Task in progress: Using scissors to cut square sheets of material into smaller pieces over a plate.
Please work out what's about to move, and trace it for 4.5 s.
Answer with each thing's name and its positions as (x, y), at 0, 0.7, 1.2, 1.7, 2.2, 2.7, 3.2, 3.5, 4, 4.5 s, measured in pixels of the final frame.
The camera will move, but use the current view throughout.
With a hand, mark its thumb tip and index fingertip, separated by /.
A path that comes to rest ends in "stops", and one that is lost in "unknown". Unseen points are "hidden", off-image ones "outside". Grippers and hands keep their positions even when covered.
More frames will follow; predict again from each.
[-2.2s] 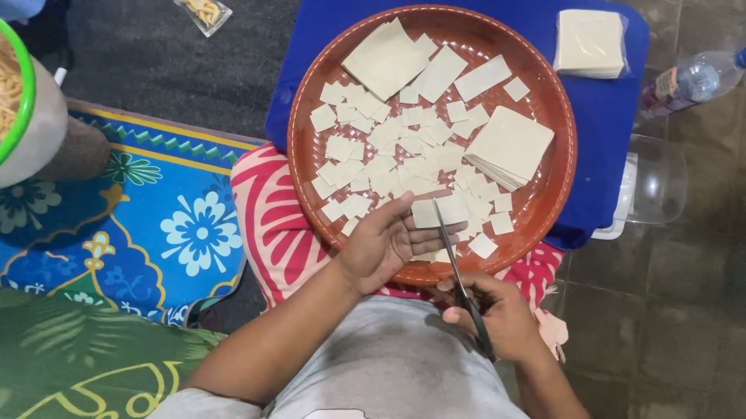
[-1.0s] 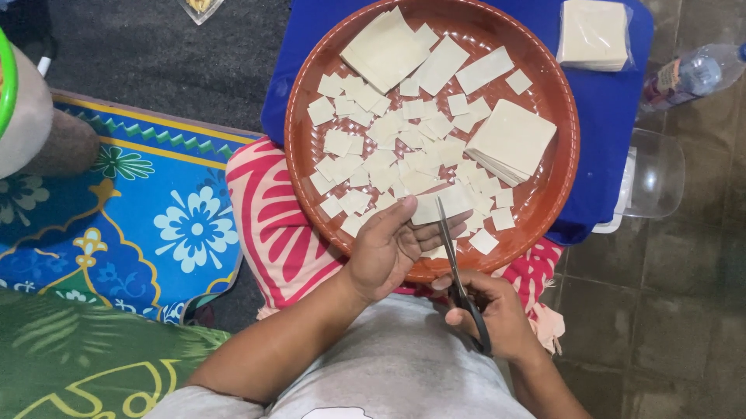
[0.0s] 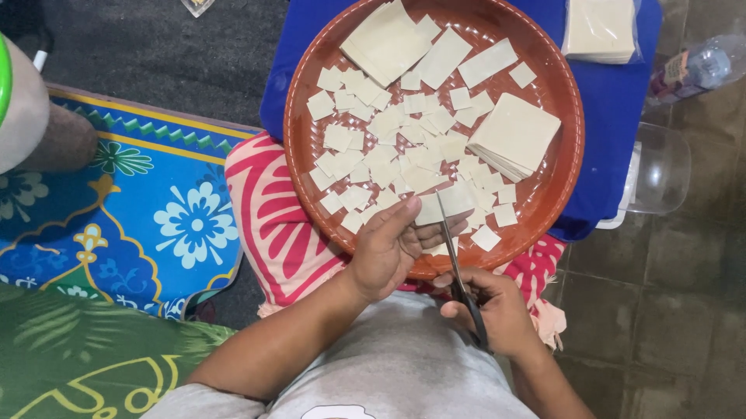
black-handled scissors: (458, 279) (464, 294) (491, 293) (484, 292) (478, 286) (475, 285) (480, 286) (479, 284) (476, 280) (514, 259)
short cream pastry strip: (442, 204) (429, 181) (444, 197) (450, 209) (442, 214) (441, 213) (435, 227) (432, 232) (430, 220) hidden
left hand: (411, 203)/(447, 197) (400, 185)/(407, 175) (434, 215)/(430, 181) (442, 227)/(440, 193) (445, 231)/(444, 195) (434, 216)/(450, 190) (410, 202)/(451, 203) (407, 191)/(454, 209) (405, 179)/(451, 194) (374, 173)/(377, 145)
right hand: (439, 313)/(439, 289) (452, 335)/(446, 298) (486, 337)/(463, 296) (472, 333)/(457, 294) (465, 330)/(456, 296) (452, 328)/(458, 288) (460, 329)/(469, 290) (465, 327)/(471, 292) (463, 314)/(462, 288) (491, 285)/(497, 266)

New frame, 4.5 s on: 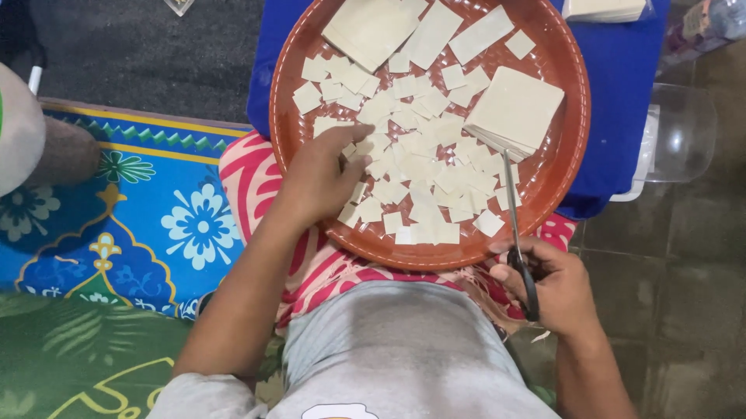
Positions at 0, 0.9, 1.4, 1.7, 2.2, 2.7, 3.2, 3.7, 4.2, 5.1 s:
black-handled scissors: (516, 242) (519, 239) (525, 234) (526, 233) (524, 235) (478, 252) (450, 262) (450, 256) (483, 238) (471, 246)
long cream pastry strip: (425, 209) (425, 209) (427, 212) (428, 214) (430, 217) (419, 179) (405, 156) (424, 154) (459, 161) (452, 174)
left hand: (364, 161)/(366, 131) (416, 215)/(423, 192) (421, 236)/(441, 224) (427, 228)/(442, 222) (437, 230)/(443, 222) (405, 170)/(419, 163) (378, 140)/(412, 134) (400, 141)/(421, 116) (441, 165)/(460, 130) (433, 174)/(460, 144)
right hand: (493, 270)/(499, 250) (493, 265)/(499, 243) (497, 257)/(504, 237) (498, 257)/(505, 236) (495, 256)/(502, 236) (456, 276)/(461, 253) (430, 303)/(431, 272) (430, 296)/(427, 265) (457, 275)/(459, 243) (443, 283)/(450, 252)

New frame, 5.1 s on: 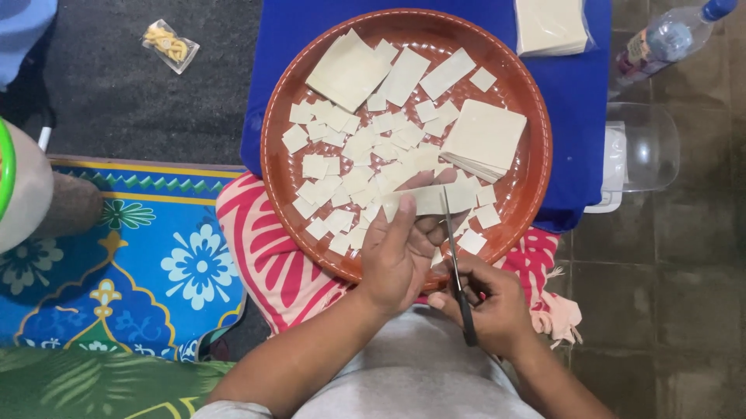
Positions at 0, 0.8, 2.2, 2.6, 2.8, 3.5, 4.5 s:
black-handled scissors: (455, 265) (444, 276) (439, 273) (533, 233) (553, 222) (559, 229) (524, 282)
long cream pastry strip: (427, 200) (394, 180) (390, 203) hidden hidden hidden hidden
left hand: (407, 202)/(430, 173) (382, 180)/(403, 148) (351, 186)/(409, 155) (393, 199)/(393, 170) (410, 224)/(421, 206) (337, 168)/(342, 150) (373, 219)/(380, 186)
right hand: (432, 303)/(436, 273) (430, 311)/(428, 287) (429, 313)/(427, 291) (502, 257)/(503, 240) (524, 250)/(520, 235) (528, 253)/(528, 239) (493, 287)/(498, 281)

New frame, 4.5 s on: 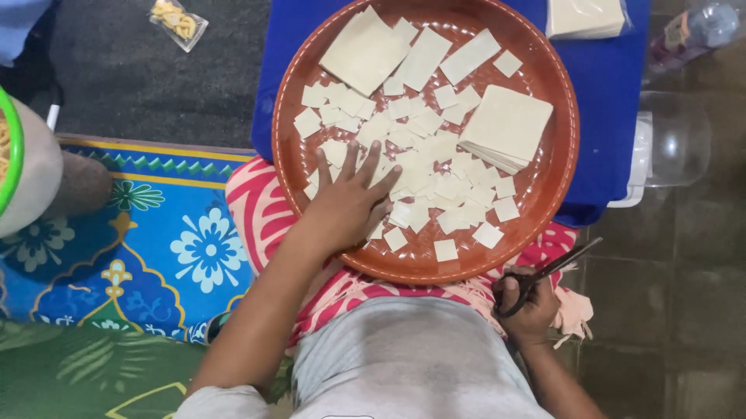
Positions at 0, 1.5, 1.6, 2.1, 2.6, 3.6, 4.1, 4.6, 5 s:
square cream pastry sheet: (364, 51) (364, 51) (364, 51) (364, 51) (364, 51) (364, 51) (372, 28) stops
pile of small cream pastry squares: (408, 161) (412, 160) (413, 165) (414, 160) (411, 158) (423, 182) stops
left hand: (388, 204)/(397, 170) (427, 237)/(433, 185) (441, 254)/(453, 203) (410, 207)/(405, 155) (440, 200)/(437, 146) (413, 133)/(413, 84) (378, 75)/(374, 49) (350, 49)/(348, 43) (358, 50)/(352, 52)

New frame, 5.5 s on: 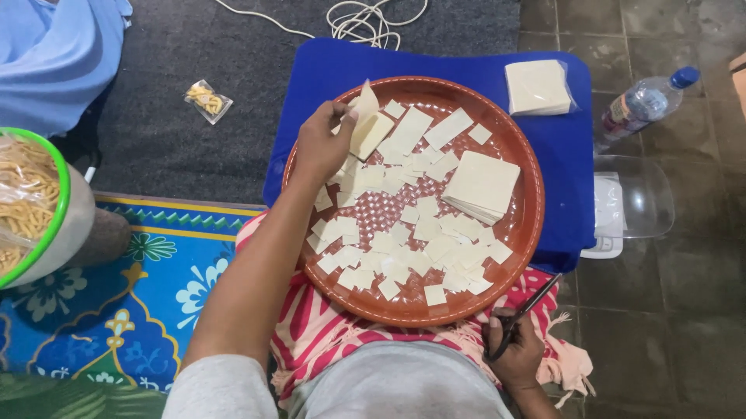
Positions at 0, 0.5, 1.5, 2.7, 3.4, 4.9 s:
black-handled scissors: (521, 313) (518, 319) (463, 313) (456, 291) (457, 271) (447, 250)
square cream pastry sheet: (364, 112) (397, 217) (403, 266) (386, 247) (382, 244) (377, 223)
left hand: (351, 118)/(349, 117) (376, 211)/(399, 190) (399, 254)/(436, 249) (371, 230)/(399, 204) (361, 231)/(386, 212) (353, 224)/(403, 219)
right hand: (494, 322)/(499, 314) (494, 328)/(498, 321) (468, 348)/(472, 316) (465, 317)/(471, 290) (469, 291)/(473, 252) (401, 292)/(393, 242)

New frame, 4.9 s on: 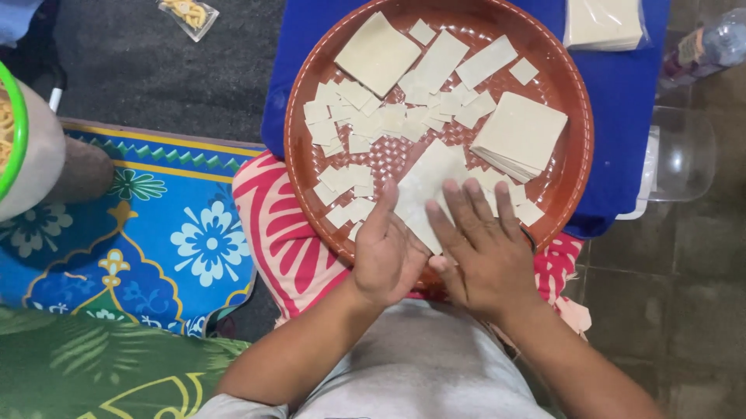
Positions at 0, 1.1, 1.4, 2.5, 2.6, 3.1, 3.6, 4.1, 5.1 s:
square cream pastry sheet: (428, 189) (443, 213) (432, 189) (460, 209) (460, 210) (454, 226) (454, 219) (506, 221) (480, 261)
left hand: (378, 176)/(441, 174) (403, 195)/(464, 201) (378, 184)/(429, 172) (414, 196)/(476, 202) (431, 202)/(469, 205) (419, 194)/(462, 201) (422, 195)/(456, 206) (488, 252)/(510, 219) (448, 253)/(443, 245)
right hand: (430, 260)/(426, 201) (442, 237)/(453, 162) (409, 290)/(408, 228) (422, 294)/(424, 225) (421, 297)/(424, 228) (452, 284)/(439, 236) (421, 285)/(428, 220) (552, 244)/(490, 224) (504, 250)/(511, 233)

